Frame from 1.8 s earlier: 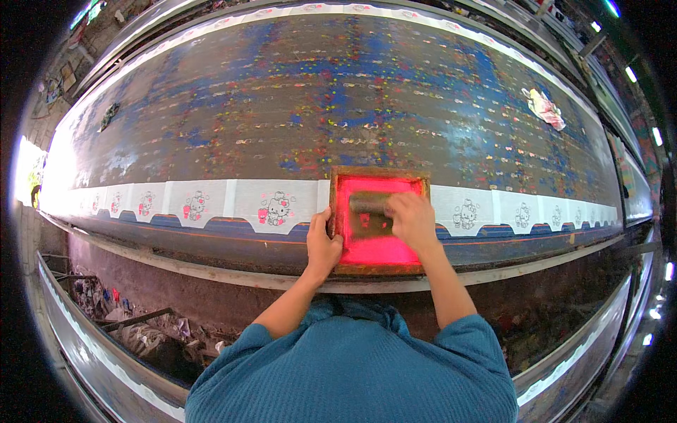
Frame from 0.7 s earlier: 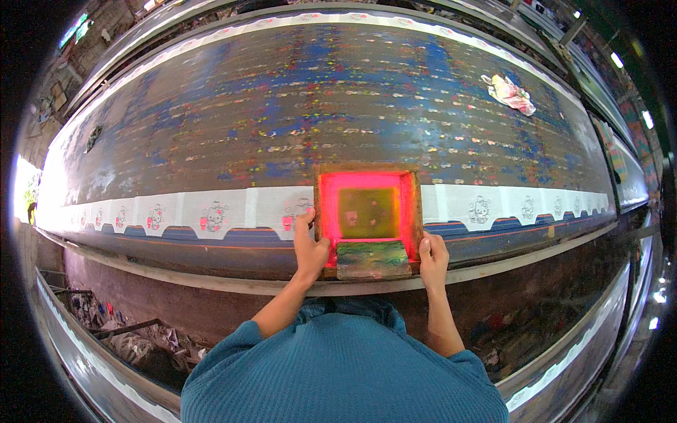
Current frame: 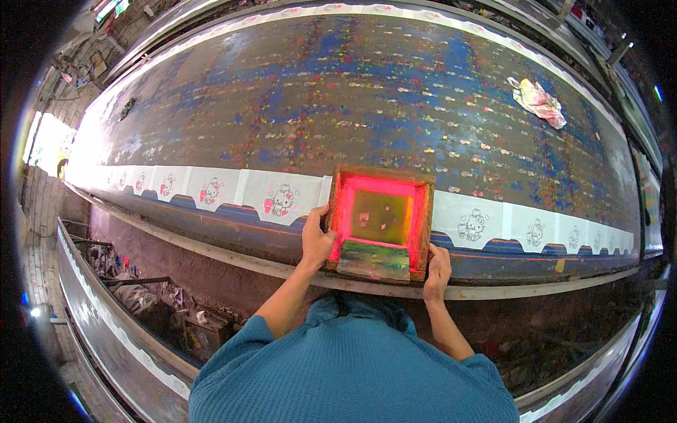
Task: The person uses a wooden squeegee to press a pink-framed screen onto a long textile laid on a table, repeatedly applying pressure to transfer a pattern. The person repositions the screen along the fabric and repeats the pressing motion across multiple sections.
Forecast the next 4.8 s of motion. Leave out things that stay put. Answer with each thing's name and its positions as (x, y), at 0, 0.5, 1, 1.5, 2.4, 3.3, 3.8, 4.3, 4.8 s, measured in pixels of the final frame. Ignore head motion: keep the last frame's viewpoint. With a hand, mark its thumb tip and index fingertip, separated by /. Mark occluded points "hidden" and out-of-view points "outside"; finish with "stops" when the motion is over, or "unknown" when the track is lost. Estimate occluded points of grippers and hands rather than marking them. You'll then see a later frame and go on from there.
wooden printing screen with pink ink: (380, 223) (380, 222) (383, 220) (381, 222) (382, 221) (385, 221) (415, 222) (464, 231) (465, 232)
wooden squeegee: (374, 260) (373, 261) (375, 253) (381, 197) (377, 258) (384, 258) (414, 262) (466, 266) (467, 266)
left hand: (330, 231)/(326, 206) (332, 231)/(328, 206) (335, 230)/(331, 206) (335, 229)/(330, 206) (336, 229)/(330, 207) (339, 230)/(333, 206) (363, 231)/(360, 206) (419, 241)/(417, 218) (419, 241)/(417, 218)
right hand: (436, 255)/(428, 245) (392, 277)/(399, 262) (387, 264)/(384, 254) (394, 206)/(393, 199) (383, 276)/(390, 259) (436, 247)/(437, 245) (460, 254)/(462, 250) (499, 258)/(501, 253) (499, 257)/(501, 254)

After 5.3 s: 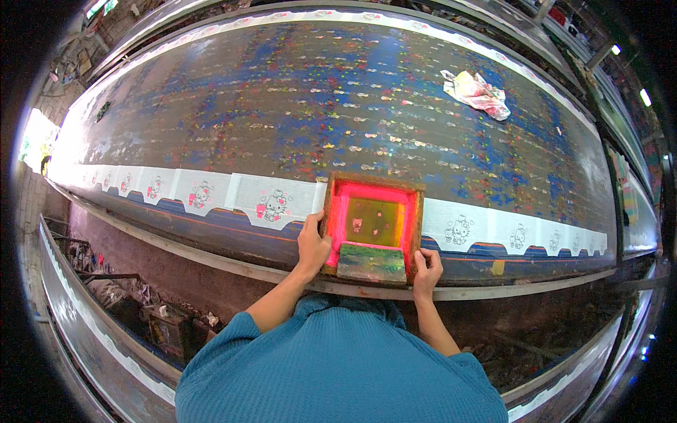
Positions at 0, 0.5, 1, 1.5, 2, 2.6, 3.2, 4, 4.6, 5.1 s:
wooden printing screen with pink ink: (372, 227) (373, 227) (374, 227) (375, 227) (375, 228) (375, 227) (399, 225) (451, 236) stops
wooden squeegee: (371, 263) (371, 263) (371, 260) (371, 260) (377, 193) (370, 261) (394, 262) (444, 267) (451, 267) (459, 241)
left hand: (325, 235)/(321, 212) (326, 233)/(322, 212) (326, 233)/(322, 211) (326, 233)/(323, 212) (326, 233)/(323, 211) (330, 233)/(326, 211) (351, 233)/(347, 210) (410, 245)/(406, 221) stops
right hand: (418, 253)/(420, 253) (404, 267)/(414, 262) (379, 277)/(376, 264) (387, 268)/(382, 259) (388, 199)/(386, 193) (378, 281)/(380, 263) (436, 254)/(441, 250) (480, 264)/(485, 253) (462, 292)/(469, 271) (475, 247)/(473, 243)

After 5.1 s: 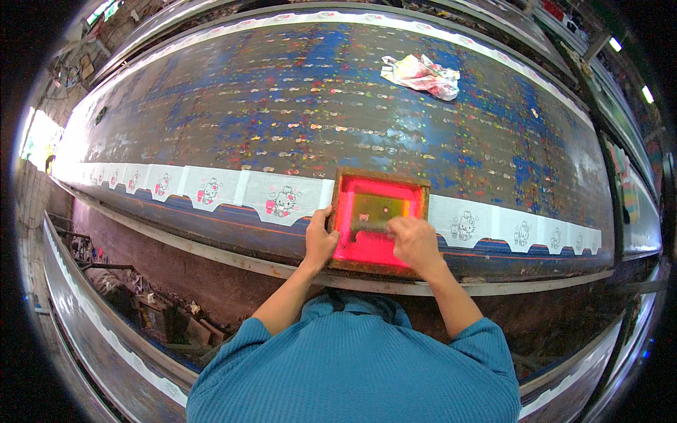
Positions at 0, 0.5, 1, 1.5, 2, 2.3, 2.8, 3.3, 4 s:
wooden printing screen with pink ink: (379, 221) (380, 222) (379, 223) (380, 224) (385, 223) (439, 229) (456, 232) stops
wooden squeegee: (380, 227) (368, 214) (385, 193) (376, 256) (383, 258) (435, 262) (451, 261) (454, 263) (454, 257)
left hand: (332, 229)/(328, 207) (332, 219)/(330, 209) (332, 220)/(330, 209) (337, 224)/(330, 209) (339, 228)/(336, 205) (393, 234)/(393, 212) (414, 238)/(412, 217) (417, 240)/(416, 218) (417, 238)/(420, 219)
right hand: (397, 234)/(393, 229) (385, 218)/(379, 212) (396, 198)/(398, 193) (382, 271)/(383, 258) (425, 256)/(428, 251) (472, 259)/(475, 254) (489, 261)/(488, 254) (495, 257)/(492, 254) (476, 262)/(474, 257)

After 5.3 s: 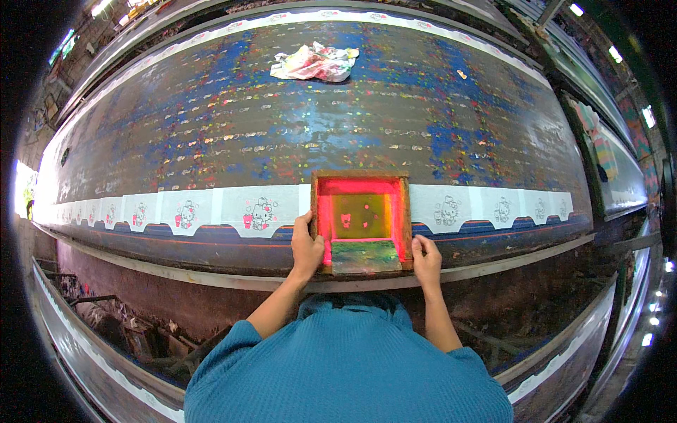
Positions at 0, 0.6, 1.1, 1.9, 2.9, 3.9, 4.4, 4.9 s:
wooden printing screen with pink ink: (361, 222) (433, 216) (441, 220) (443, 220) (441, 220) (492, 214) (490, 218) (482, 214)
wooden squeegee: (365, 256) (434, 251) (440, 251) (449, 248) (451, 252) (498, 244) (496, 246) (490, 246)
left hand: (317, 236)/(310, 213) (390, 231)/(386, 208) (397, 232)/(394, 211) (402, 234)/(401, 213) (402, 233)/(400, 211) (458, 228)/(458, 205) (458, 231)/(455, 210) (443, 233)/(440, 206)
right hand: (414, 239)/(417, 236) (467, 239)/(470, 233) (476, 243)/(476, 235) (463, 251)/(460, 244) (474, 249)/(478, 237) (516, 233)/(516, 228) (517, 239)/(515, 231) (512, 250)/(513, 229)

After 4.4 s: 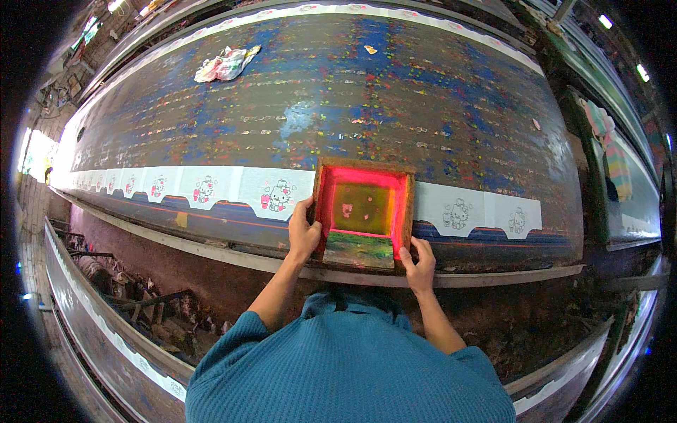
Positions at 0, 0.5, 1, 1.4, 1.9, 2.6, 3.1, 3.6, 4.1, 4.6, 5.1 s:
wooden printing screen with pink ink: (362, 215) (325, 205) (299, 216) (359, 206) (367, 214) (368, 214) stops
wooden squeegee: (359, 251) (323, 245) (300, 254) (358, 245) (365, 251) (365, 250) (366, 247) (373, 178) (367, 249) (371, 249) (373, 252)
left hand: (314, 223)/(311, 199) (274, 219)/(272, 190) (253, 235)/(247, 209) (308, 217)/(307, 192) (320, 224)/(318, 199) (321, 223)/(320, 200) (324, 222)/(320, 198) stops
right hand: (401, 249)/(409, 239) (366, 260)/(382, 233) (343, 263)/(355, 232) (395, 249)/(408, 229) (404, 256)/(414, 241) (376, 274)/(378, 253) (382, 256)/(378, 245) (385, 185)/(382, 178) (376, 262)/(373, 248) (419, 240)/(425, 236) (412, 243)/(423, 236)

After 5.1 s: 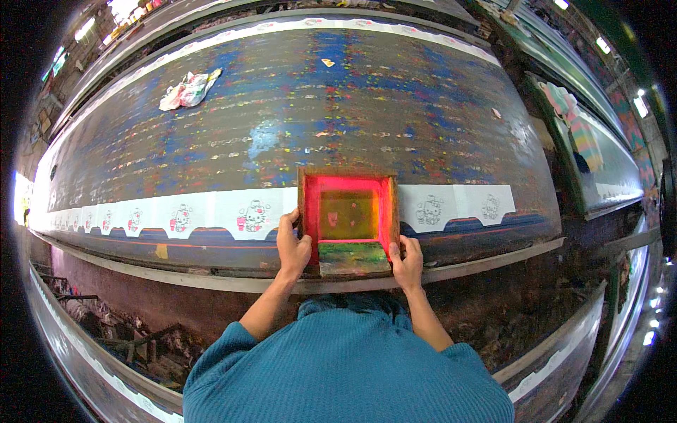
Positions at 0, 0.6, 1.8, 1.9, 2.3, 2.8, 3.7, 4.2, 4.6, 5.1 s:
wooden printing screen with pink ink: (348, 222) (425, 219) (420, 219) (420, 219) (422, 218) (424, 217) (424, 219) (465, 214) (482, 216) (480, 216)
wooden squeegee: (353, 259) (430, 251) (437, 249) (437, 250) (433, 247) (423, 189) (428, 251) (468, 244) (484, 244) (481, 245)
left hand: (304, 235)/(299, 212) (383, 233)/(379, 210) (384, 236)/(376, 212) (384, 236)/(376, 212) (384, 234)/(378, 211) (386, 234)/(380, 211) (387, 234)/(380, 212) (430, 228)/(427, 205) (451, 229)/(446, 209) (450, 230)/(444, 211)
right hand: (390, 244)/(400, 237) (458, 241)/(465, 230) (456, 260)/(459, 244) (448, 266)/(448, 252) (450, 251)/(446, 243) (439, 193)/(435, 187) (468, 234)/(469, 231) (495, 231)/(495, 228) (507, 235)/(508, 229) (509, 233)/(508, 229)

